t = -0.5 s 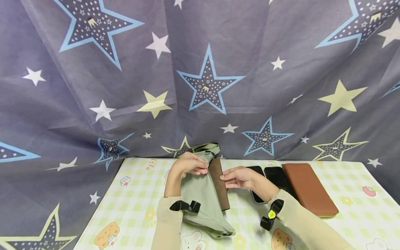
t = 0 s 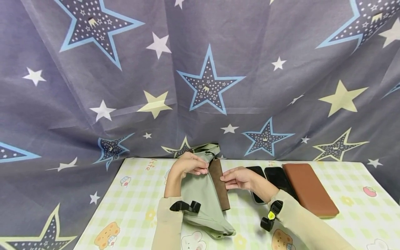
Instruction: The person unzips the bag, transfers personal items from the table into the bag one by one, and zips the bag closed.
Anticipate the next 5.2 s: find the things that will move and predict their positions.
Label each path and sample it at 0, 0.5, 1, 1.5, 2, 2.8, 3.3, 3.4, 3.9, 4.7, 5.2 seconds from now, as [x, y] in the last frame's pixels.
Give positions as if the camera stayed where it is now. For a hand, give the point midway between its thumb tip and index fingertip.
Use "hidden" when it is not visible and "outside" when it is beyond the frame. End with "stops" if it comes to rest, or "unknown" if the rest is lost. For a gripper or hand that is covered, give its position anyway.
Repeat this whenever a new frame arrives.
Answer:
dark brown wallet: [218, 183] [218, 184] [216, 181] [216, 180] [214, 177] [213, 176] [214, 175] [214, 175] [212, 172] hidden hidden
right hand: [216, 177] [216, 177] [213, 176] [212, 178] [210, 178] [209, 180] [210, 180] [210, 180] [207, 178] stops

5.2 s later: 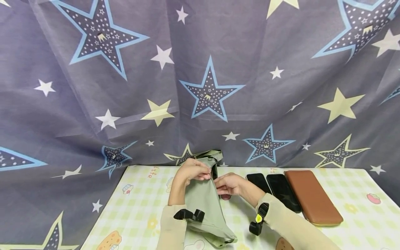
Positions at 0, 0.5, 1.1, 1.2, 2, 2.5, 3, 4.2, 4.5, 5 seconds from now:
right hand: [207, 184] [207, 182] [208, 183] [208, 183] [207, 185] [207, 187] [207, 187] [241, 159] [259, 156] [284, 161]

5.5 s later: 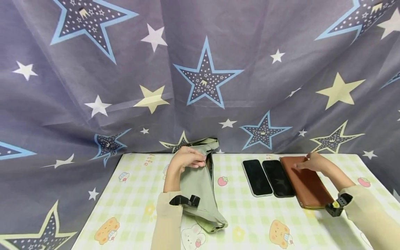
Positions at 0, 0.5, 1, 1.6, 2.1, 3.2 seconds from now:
right hand: [294, 160] [300, 172] stops

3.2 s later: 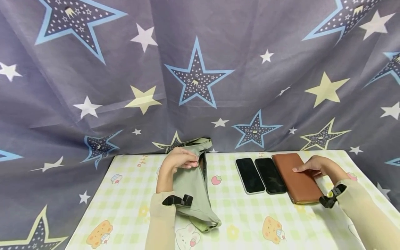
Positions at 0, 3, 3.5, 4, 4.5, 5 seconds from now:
tan leather zip wallet: [298, 178] hidden [267, 151] [249, 151] [238, 159] [229, 168]

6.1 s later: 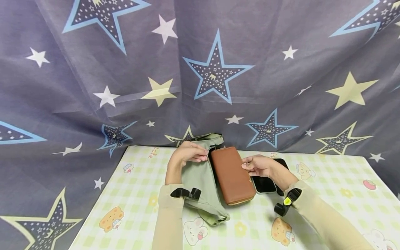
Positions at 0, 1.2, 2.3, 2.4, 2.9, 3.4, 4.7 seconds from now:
tan leather zip wallet: [233, 175] [230, 176] [226, 172] [226, 172] [223, 175] [222, 176] [219, 175]
right hand: [234, 164] [234, 165] [228, 163] [228, 163] [225, 166] [224, 168] [218, 167]

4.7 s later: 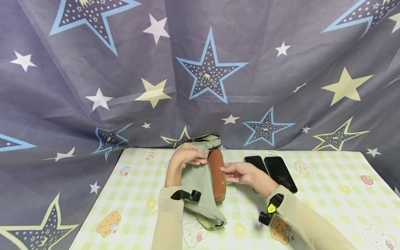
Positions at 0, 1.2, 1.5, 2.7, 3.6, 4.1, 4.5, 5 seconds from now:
tan leather zip wallet: [217, 175] [215, 174] [214, 174] [211, 173] [212, 173] [212, 173] [208, 161] [209, 161]
right hand: [215, 167] [213, 167] [212, 167] [206, 165] [209, 170] [207, 168] [203, 166] [204, 168]

